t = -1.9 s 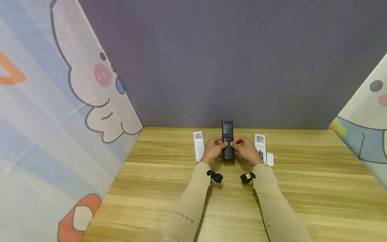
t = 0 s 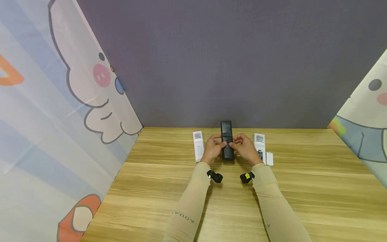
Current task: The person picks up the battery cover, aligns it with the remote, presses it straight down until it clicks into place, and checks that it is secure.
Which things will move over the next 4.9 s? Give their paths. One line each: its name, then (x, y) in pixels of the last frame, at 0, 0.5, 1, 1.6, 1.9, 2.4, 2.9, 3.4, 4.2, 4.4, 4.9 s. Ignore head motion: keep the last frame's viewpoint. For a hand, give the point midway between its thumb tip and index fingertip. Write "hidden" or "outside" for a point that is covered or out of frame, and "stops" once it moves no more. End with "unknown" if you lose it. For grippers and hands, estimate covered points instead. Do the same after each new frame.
left hand: (226, 140) (226, 141) (225, 142) (226, 146) (226, 147) (226, 147) (226, 147) (226, 146) (235, 143) (240, 145) (255, 154)
right hand: (233, 142) (232, 142) (232, 143) (232, 145) (232, 147) (232, 147) (232, 147) (232, 147) (248, 136) (259, 137) (270, 147)

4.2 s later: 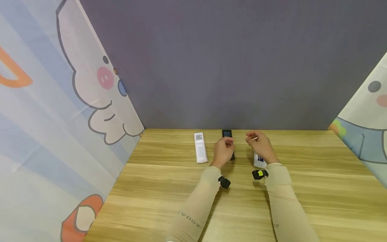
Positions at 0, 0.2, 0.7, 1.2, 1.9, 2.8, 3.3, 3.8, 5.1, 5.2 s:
left hand: (236, 144) (241, 146) (256, 155) (262, 157) (264, 154) (264, 153) (259, 152) (261, 149) stops
right hand: (249, 137) (260, 138) (271, 148) (275, 156) (275, 159) (275, 157) stops

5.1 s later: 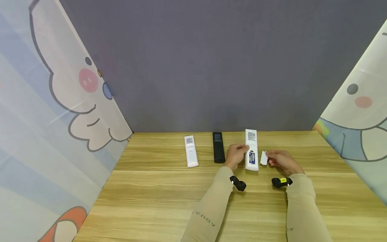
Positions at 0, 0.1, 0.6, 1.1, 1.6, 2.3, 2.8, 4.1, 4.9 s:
white battery cover: (264, 158) (264, 158) (262, 155) (263, 151) (260, 150) (253, 153) (250, 156) stops
right hand: (268, 157) (267, 157) (266, 153) (269, 147) (267, 147) (261, 148) (257, 151) (257, 154) (256, 154)

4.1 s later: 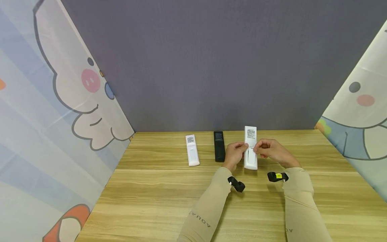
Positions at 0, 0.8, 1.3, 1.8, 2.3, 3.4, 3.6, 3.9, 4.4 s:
right hand: (258, 152) (257, 153) (257, 153) (257, 151) (257, 151) (260, 143) stops

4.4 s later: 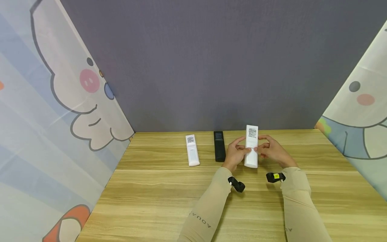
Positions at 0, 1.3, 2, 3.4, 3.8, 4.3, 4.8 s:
left hand: (251, 144) (251, 152) (251, 155) stops
right hand: (259, 144) (257, 150) (256, 152) stops

